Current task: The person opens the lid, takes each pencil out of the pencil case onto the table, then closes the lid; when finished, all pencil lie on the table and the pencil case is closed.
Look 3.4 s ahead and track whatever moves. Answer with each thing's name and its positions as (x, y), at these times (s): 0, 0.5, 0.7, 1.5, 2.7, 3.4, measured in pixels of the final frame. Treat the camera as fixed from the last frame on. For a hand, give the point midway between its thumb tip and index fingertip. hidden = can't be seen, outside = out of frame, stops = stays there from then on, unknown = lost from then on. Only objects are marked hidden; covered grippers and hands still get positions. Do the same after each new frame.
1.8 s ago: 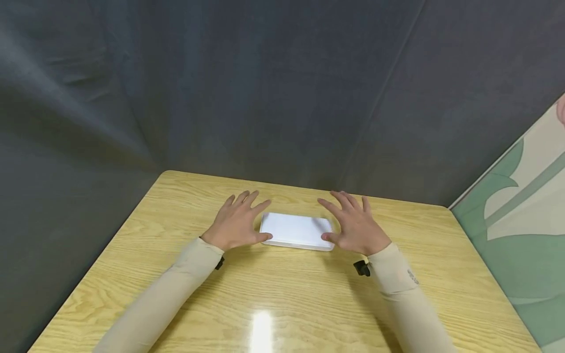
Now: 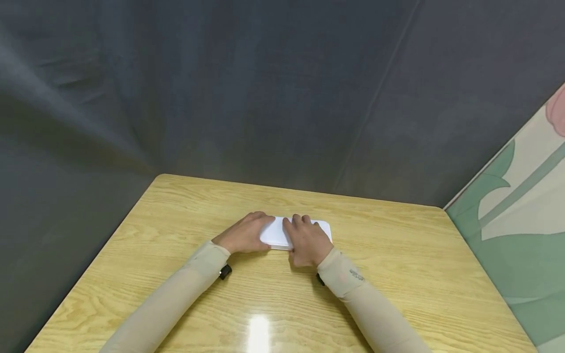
right hand: (296, 237) (295, 237) (295, 237) (296, 237) (327, 221) (336, 209)

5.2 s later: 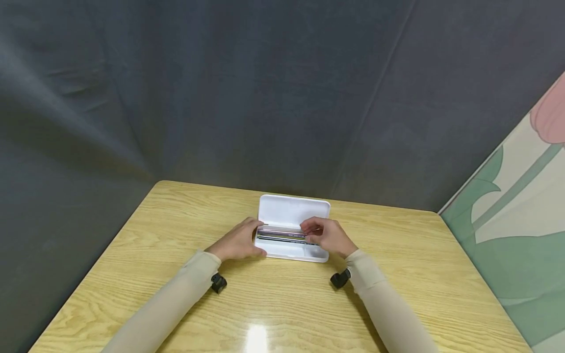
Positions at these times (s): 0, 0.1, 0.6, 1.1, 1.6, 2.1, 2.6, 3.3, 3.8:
dark green pencil: hidden hidden hidden hidden (289, 238) (320, 208) (352, 217) (348, 242) (345, 245)
right hand: (309, 234) (308, 235) (306, 236) (306, 238) (309, 236) (332, 216) (360, 222) (357, 246) (352, 247)

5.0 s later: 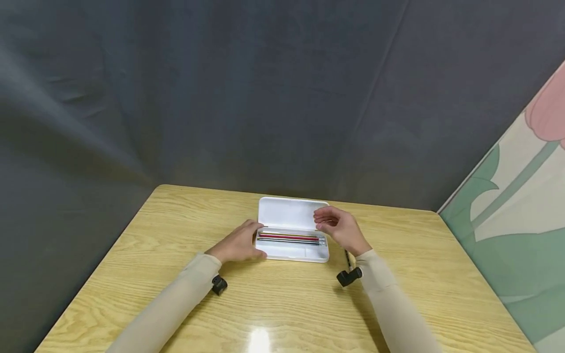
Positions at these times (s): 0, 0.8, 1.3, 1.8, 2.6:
red pencil: (291, 237) (291, 237) (288, 240) (291, 228) (339, 209)
right hand: (322, 220) (303, 238) (303, 240) (305, 230) (346, 209)

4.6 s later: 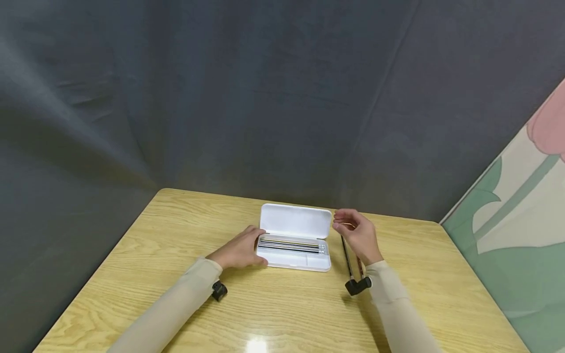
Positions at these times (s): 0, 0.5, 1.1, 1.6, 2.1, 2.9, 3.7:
black pencil: hidden hidden hidden hidden hidden (292, 242) (354, 214)
right hand: (341, 219) (312, 225) (302, 243) (302, 247) (302, 248) (309, 246) (361, 217)

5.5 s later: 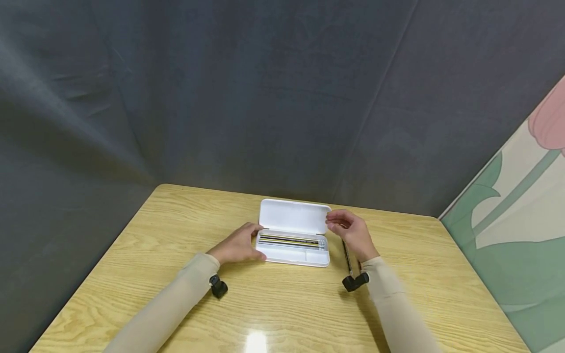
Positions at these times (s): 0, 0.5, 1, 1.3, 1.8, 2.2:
yellow pencil: (291, 239) (291, 239) (290, 244) (290, 245) (300, 224) (352, 208)
right hand: (334, 221) (310, 242) (309, 247) (308, 246) (317, 231) (361, 214)

